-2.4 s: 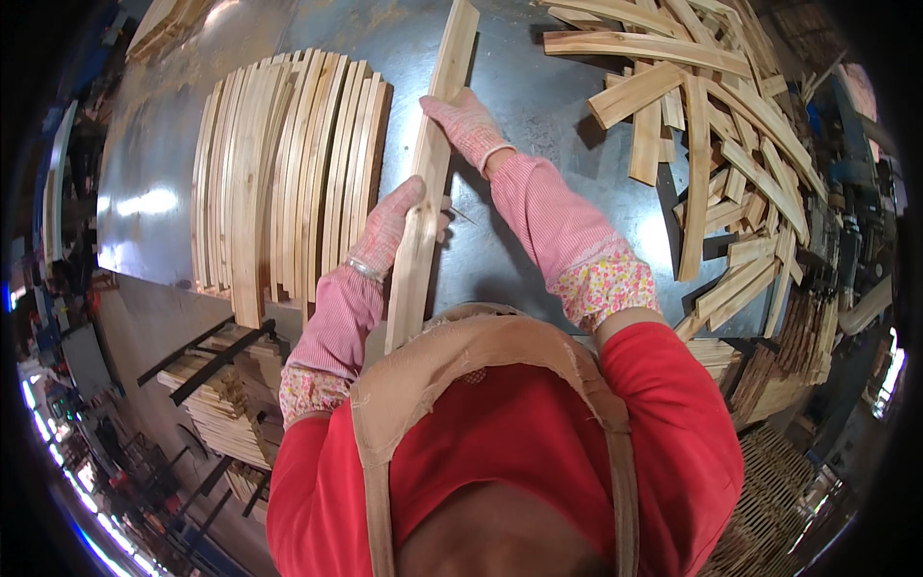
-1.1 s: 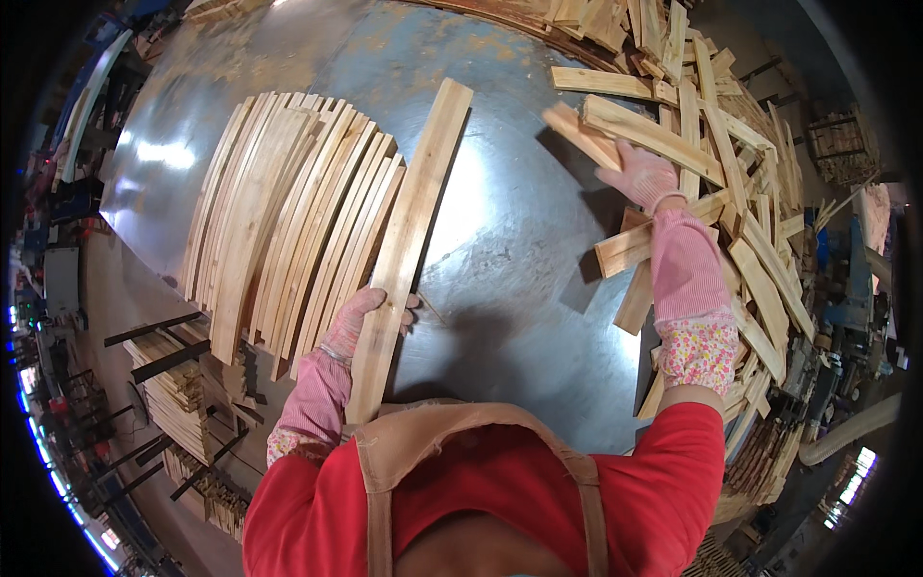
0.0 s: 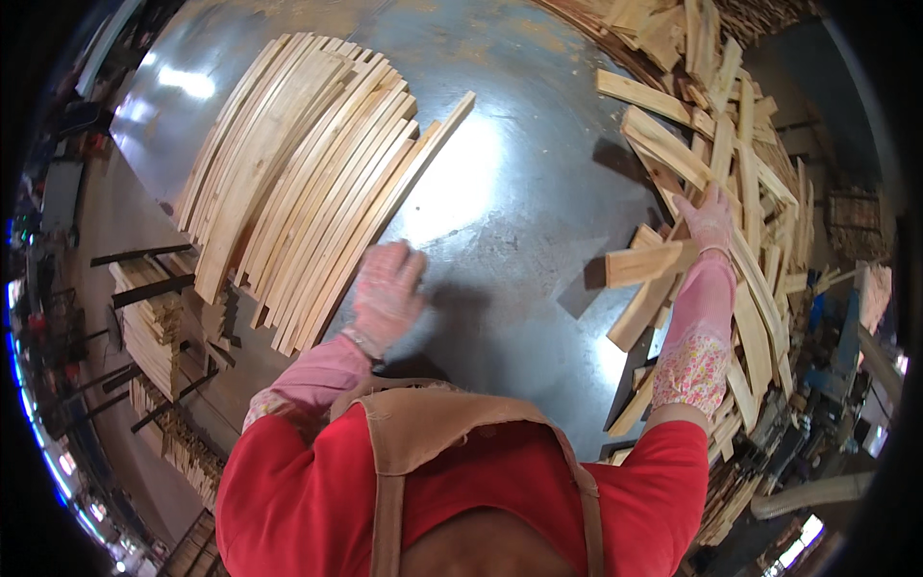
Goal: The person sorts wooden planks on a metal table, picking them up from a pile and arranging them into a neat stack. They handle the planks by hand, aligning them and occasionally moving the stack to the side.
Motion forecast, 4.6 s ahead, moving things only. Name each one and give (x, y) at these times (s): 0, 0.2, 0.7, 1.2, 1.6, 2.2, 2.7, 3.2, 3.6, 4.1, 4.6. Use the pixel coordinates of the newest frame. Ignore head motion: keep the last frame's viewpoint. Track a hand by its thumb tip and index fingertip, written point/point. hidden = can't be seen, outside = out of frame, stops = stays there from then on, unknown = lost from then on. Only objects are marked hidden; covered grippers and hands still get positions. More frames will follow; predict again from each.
pale flat wooden plank: hidden hidden (610, 307) (572, 278) (542, 263) stops
smooth wooden plank: hidden hidden hidden (665, 291) (603, 297) (432, 213) (393, 228) (393, 228) hidden hidden hidden
wide tan wooden plank: hidden hidden hidden hidden (631, 371) (549, 342) (578, 316) (511, 242) (450, 201) (437, 206) (409, 233)
curved wooden plank: hidden hidden hidden (599, 225) (599, 225) (599, 225) (599, 225) (609, 231) (557, 268) (495, 247) (403, 219)
left hand: (420, 299)/(419, 256) (479, 313)/(492, 279) (555, 322)/(558, 321) (494, 333)/(489, 325) (448, 332)/(443, 287) (393, 292)/(390, 265) (497, 341)/(502, 327) (472, 286)/(474, 279) (418, 254)/(419, 249) (418, 294)/(419, 280) (368, 265)/(352, 212)
right hand: (681, 200)/(715, 179) (669, 217)/(692, 197) (511, 361)/(519, 345) (635, 321)/(627, 317) (506, 344)/(526, 342) (559, 398)/(578, 376) (611, 310)/(581, 300) (597, 212)/(633, 241) (531, 267)/(553, 264) (446, 238)/(440, 226) (606, 227)/(624, 180)

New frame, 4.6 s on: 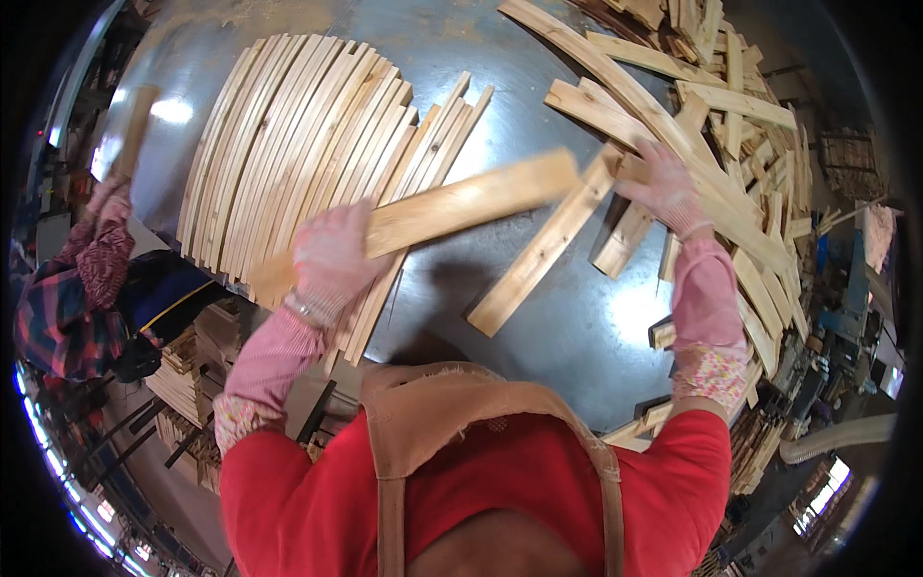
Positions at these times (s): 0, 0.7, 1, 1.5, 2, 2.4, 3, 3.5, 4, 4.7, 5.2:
wide tan wooden plank: (425, 216) (329, 182) (315, 201) stops
light wooden slat: hidden (528, 219) (428, 200) (428, 200) (428, 200) (428, 200) hidden hidden hidden hidden hidden
long curved wooden plank: (598, 65) (598, 65) (598, 65) (579, 104) (508, 144) (499, 178) (440, 220) hidden hidden hidden hidden
broad long wooden plank: hidden (648, 139) (648, 139) (648, 139) (648, 139) (648, 139) (603, 301) (679, 489) (627, 465) hidden hidden
knotted wooden slat: hidden hidden hidden hidden (619, 113) (597, 159) (556, 237) (580, 217) (579, 209) (511, 256) (450, 222)
left hand: (386, 254)/(364, 203) (345, 235)/(307, 202) (475, 315)/(483, 284) (543, 249)/(540, 231) (495, 271)/(492, 267) (486, 298)/(477, 277) (391, 331)/(374, 286) (538, 290)/(533, 259) (535, 279)/(538, 246) (497, 311)/(477, 300) (431, 317)/(398, 271)
right hand: (621, 190)/(632, 142) (516, 114)/(529, 133) (521, 124)/(530, 109) (595, 167)/(606, 146) (645, 158)/(656, 144) (515, 231)/(534, 200) (597, 342)/(598, 332) (641, 478)/(644, 474) (596, 454)/(593, 450) (685, 413)/(690, 403) (672, 315)/(666, 302)

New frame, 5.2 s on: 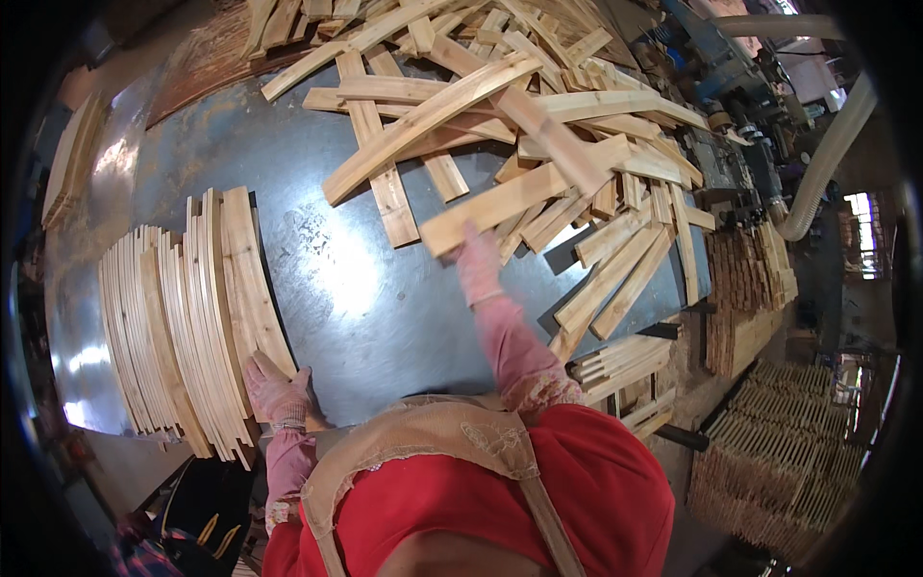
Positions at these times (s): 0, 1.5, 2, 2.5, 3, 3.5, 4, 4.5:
short wooden plank: hidden (130, 128) (170, 115) stops
narrow wooden plank: (512, 199) (272, 289) (274, 263) (303, 232) (291, 263) (293, 255) hidden hidden
long bowed wooden plank: (428, 123) (428, 123) (382, 156) (340, 220) (288, 254) (290, 247) hidden hidden
pale wooden slat: hidden hidden (409, 130) (311, 224) (293, 259) (300, 256) hidden hidden
tan wooden plank: hidden hidden hidden (462, 162) (462, 162) (418, 152) (293, 258) (295, 231)
left hand: (297, 373)/(249, 354) (225, 333)/(252, 333) (281, 352)/(271, 344) (309, 328)/(279, 295) (322, 358)/(289, 333) (319, 353)/(291, 335) (325, 339)/(279, 319) (312, 327)/(270, 296)
right hand: (478, 218)/(473, 213) (191, 178)/(201, 151) (351, 173)/(346, 185) (350, 312)/(348, 265) (298, 333)/(305, 305) (416, 212)/(434, 172) (332, 278)/(326, 251) (370, 234)/(376, 233)

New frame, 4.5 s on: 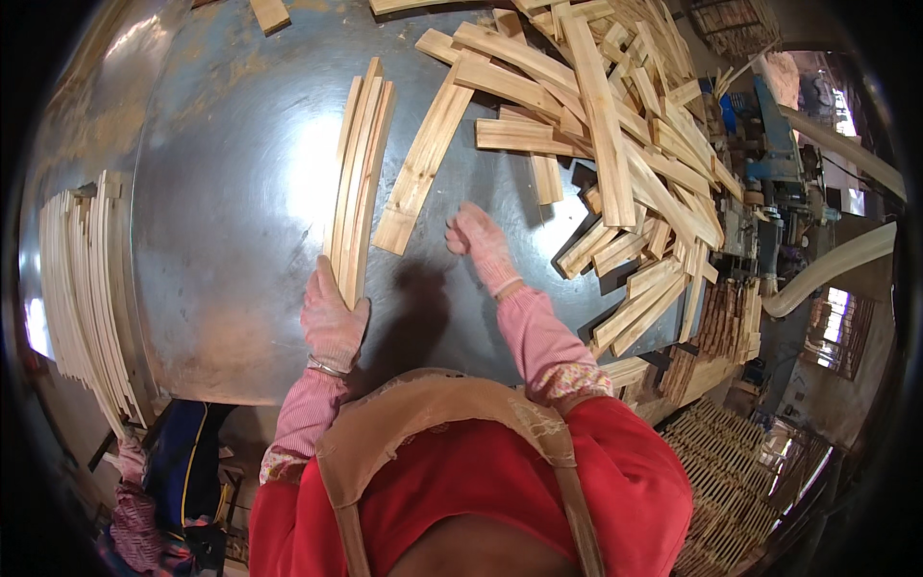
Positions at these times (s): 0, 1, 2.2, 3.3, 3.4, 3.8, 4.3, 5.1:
tan wooden plank: (371, 188) (371, 213) hidden hidden hidden hidden hidden hidden
bundle of wooden planks: (355, 188) (356, 195) (358, 201) (279, 306) (275, 306) (250, 255) (243, 253) (243, 253)
flat reddish wooden plank: hidden hidden hidden (471, 182) (487, 194) (456, 215) (337, 105) outside
straight wooden plank: hidden hidden hidden (411, 114) (411, 114) (411, 114) (417, 86) (329, 173)
left hand: (363, 301)/(319, 257) (365, 311)/(328, 266) (359, 314)/(322, 269) (254, 361)/(296, 323) (252, 362)/(292, 322) (278, 358)/(238, 325) (357, 247)/(307, 196) (319, 233)/(307, 216)
right hand: (457, 216)/(457, 214) (578, 171)/(591, 147) (584, 141)/(593, 113) (454, 243)/(489, 210) (477, 238)/(498, 208) (460, 245)/(429, 239) (362, 189)/(397, 162) (429, 195)/(457, 157)

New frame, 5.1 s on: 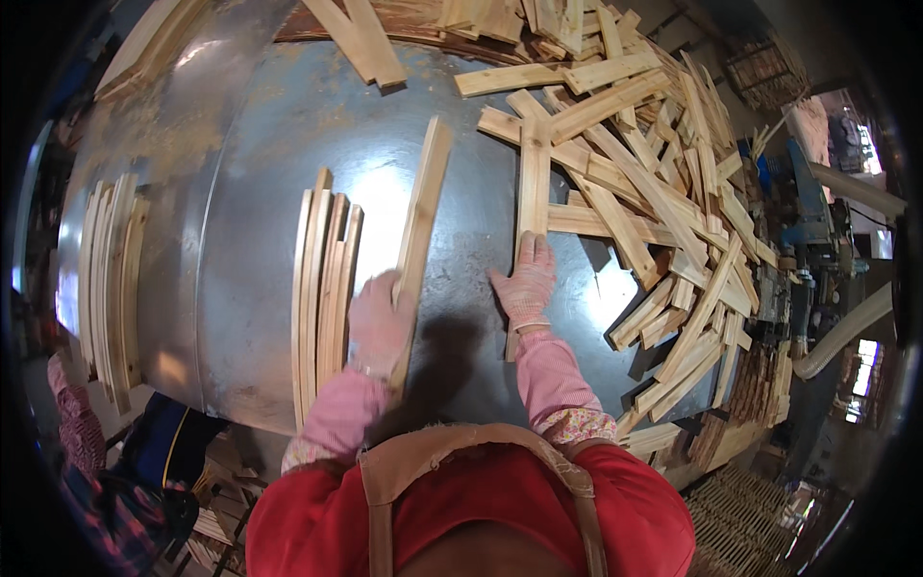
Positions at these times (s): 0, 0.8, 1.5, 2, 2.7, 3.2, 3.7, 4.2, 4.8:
bundle of wooden planks: (325, 288) (325, 288) (325, 288) (325, 288) (325, 288) (347, 328) (328, 327) (335, 373) (346, 346)
straight wooden plank: (417, 238) (332, 288) hidden hidden hidden hidden hidden hidden hidden
straight pale wooden plank: (532, 216) (350, 294) hidden hidden hidden hidden hidden hidden hidden
wide pale wooden plank: hidden (654, 195) (492, 257) (383, 299) (357, 306) hidden hidden hidden hidden
thin wooden plank: hidden hidden (640, 204) (476, 268) (370, 301) hidden hidden hidden hidden
pair of wooden planks: hidden (570, 157) (570, 157) (570, 157) (552, 146) (393, 316) (378, 340) hidden hidden
left hand: (405, 293)/(394, 276) (344, 352)/(309, 324) (484, 310)/(481, 301) (393, 382)/(376, 366) (365, 407)/(335, 379) (311, 315)/(282, 296) (273, 294)/(232, 239) (301, 368)/(270, 338) (307, 387)/(304, 373)
right hand: (503, 267)/(531, 234) (608, 186)/(622, 164) (648, 211)/(651, 185) (456, 243)/(463, 252) (577, 183)/(589, 160) (380, 343)/(408, 306) (355, 351)/(383, 272) (389, 325)/(378, 279) (387, 388)/(393, 359)

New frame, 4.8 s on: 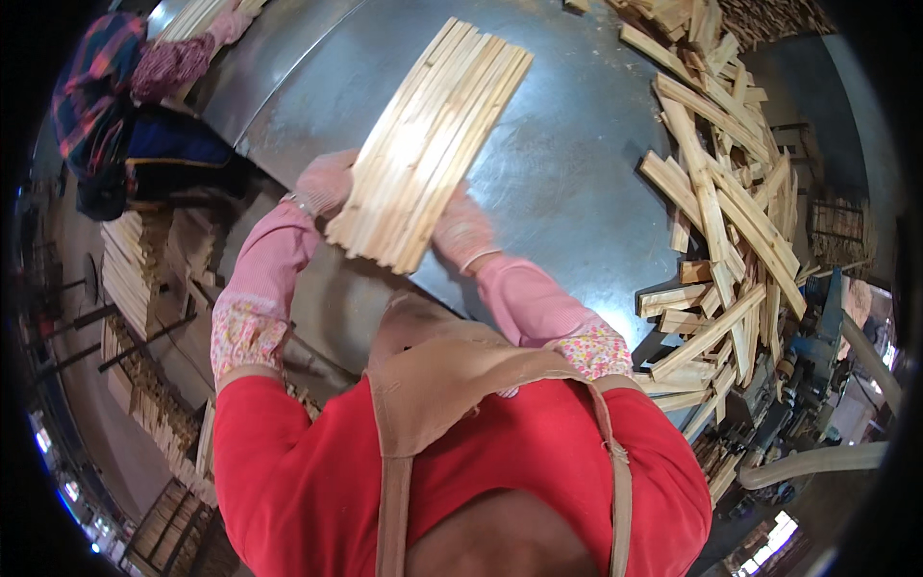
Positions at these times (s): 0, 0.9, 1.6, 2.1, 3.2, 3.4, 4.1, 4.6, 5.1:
pair of narrow wooden slats: hidden (654, 125) (613, 141) (428, 186) hidden hidden hidden (437, 173) (437, 173)
curved yellowish wooden plank: hidden (374, 81) (377, 87) (430, 60) (564, 487) (558, 485) hidden hidden hidden
golden wooden plank: hidden hidden hidden (622, 262) (622, 262) (622, 262) (622, 262) (629, 265) (554, 157)
light wooden plank: hidden hidden hidden (657, 243) (657, 243) (657, 243) (657, 243) (672, 217) (550, 189)
left hand: (359, 168)/(360, 160) (332, 149)/(323, 135) (326, 146)/(321, 148) (372, 127)/(378, 125) (572, 417)/(579, 405) (567, 421)/(575, 410) (582, 429)/(584, 413) (566, 311)/(574, 268) (496, 243)/(489, 218)
right hand: (433, 211)/(453, 190) (650, 193)/(674, 177) (597, 207)/(635, 198) (390, 252)/(403, 228) (541, 469)/(530, 482) (535, 471)/(522, 483) (588, 470)/(586, 482) (634, 265)/(667, 265) (519, 206)/(515, 216)

